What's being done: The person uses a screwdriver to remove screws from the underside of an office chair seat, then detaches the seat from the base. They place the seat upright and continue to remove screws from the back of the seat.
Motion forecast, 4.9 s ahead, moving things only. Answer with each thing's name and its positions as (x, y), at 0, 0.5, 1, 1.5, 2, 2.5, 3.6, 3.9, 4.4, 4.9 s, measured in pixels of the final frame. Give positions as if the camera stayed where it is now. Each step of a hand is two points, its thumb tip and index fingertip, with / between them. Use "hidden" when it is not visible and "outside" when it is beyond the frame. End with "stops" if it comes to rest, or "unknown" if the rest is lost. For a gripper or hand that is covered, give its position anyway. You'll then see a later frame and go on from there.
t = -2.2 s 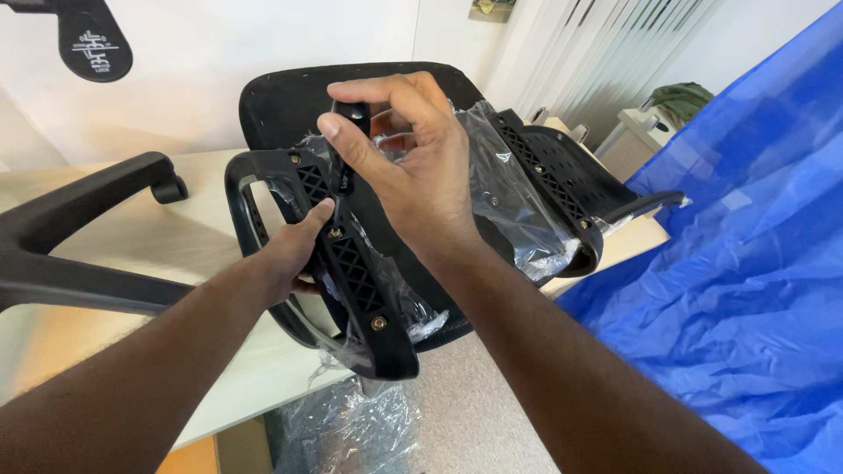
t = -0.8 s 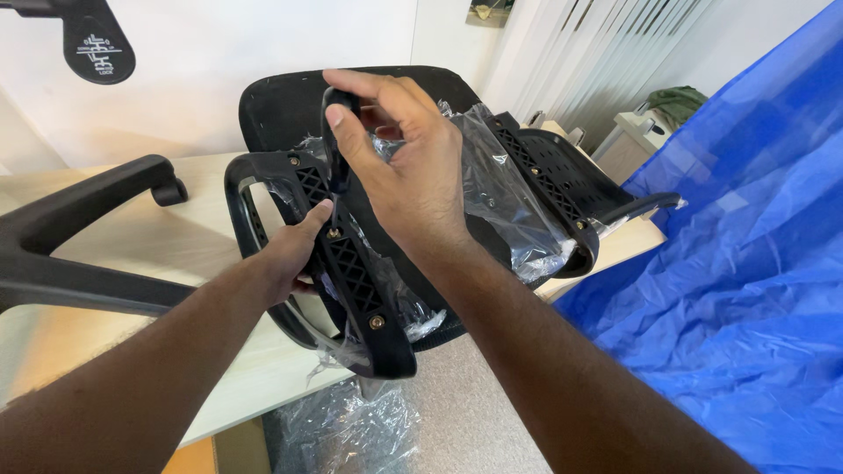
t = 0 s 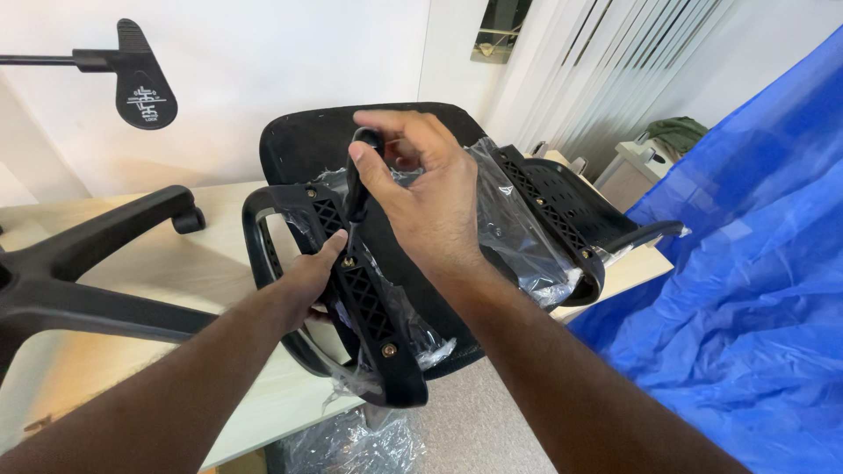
black-handled screwdriver: (358, 190) (358, 191) (360, 197) (365, 196) (363, 202) (363, 207) (343, 204) (343, 199) (365, 196) (379, 194)
brass screw: (349, 262) (348, 262) (352, 268) (358, 264) (353, 271) (341, 270) (315, 273) (325, 270) (359, 264) (380, 261)
left hand: (343, 232)/(353, 269) (341, 233)/(352, 270) (344, 239)/(314, 261) (330, 173)/(328, 162) (350, 292)/(341, 248) (344, 294)/(340, 239) (348, 295)/(346, 242) (352, 292)/(350, 240) (360, 287)/(344, 232) (358, 281)/(332, 225)
right hand: (355, 150)/(357, 124) (358, 148)/(351, 122) (354, 160)/(352, 131) (354, 160)/(354, 129) (357, 159)/(362, 128) (362, 170)/(367, 151) (338, 156)/(351, 139) (339, 155)/(348, 133) (359, 153)/(358, 131) (368, 158)/(372, 136)

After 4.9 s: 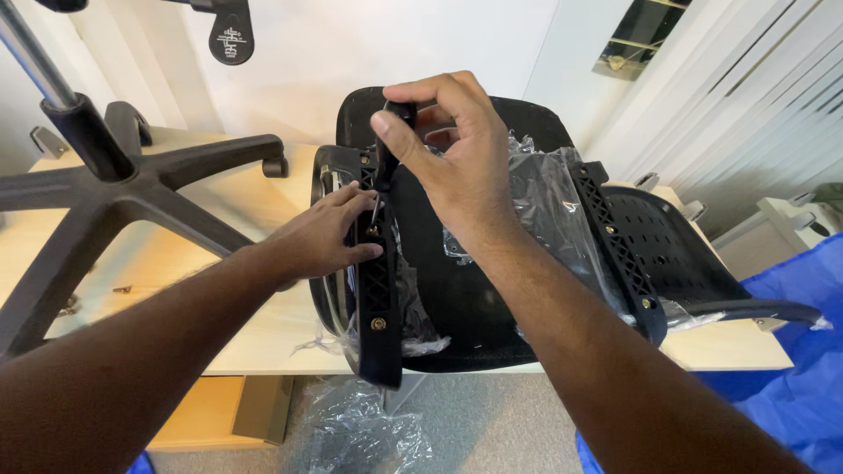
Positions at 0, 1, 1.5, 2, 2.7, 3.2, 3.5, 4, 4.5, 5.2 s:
brass screw: (373, 230) (379, 216) (392, 217) (393, 217) (388, 219) (388, 226) stops
right hand: (380, 123)/(390, 102) (369, 102)/(376, 82) (376, 101)/(378, 82) (386, 105)/(378, 72) (383, 106)/(385, 87) (389, 112)/(391, 94) (373, 125)/(381, 95) (364, 110)/(368, 94) (375, 105)/(377, 88) (382, 108)/(384, 83)

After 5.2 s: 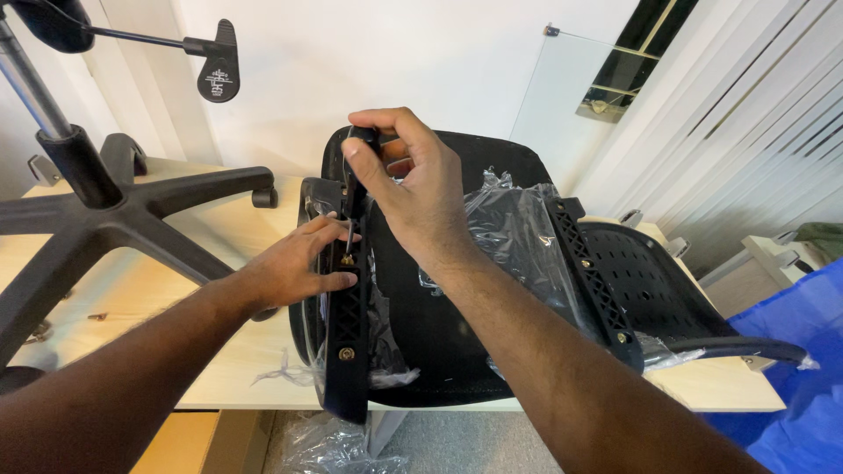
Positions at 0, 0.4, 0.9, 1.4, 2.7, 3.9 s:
left hand: (351, 285)/(348, 236) (351, 284)/(349, 239) (351, 283)/(347, 238) (344, 267)/(348, 254) (344, 265)/(341, 251) (346, 273)/(341, 244)
right hand: (349, 150)/(353, 127) (351, 145)/(350, 120) (335, 147)/(341, 125) (353, 151)/(348, 113) (339, 149)/(340, 128) (327, 157)/(342, 130)

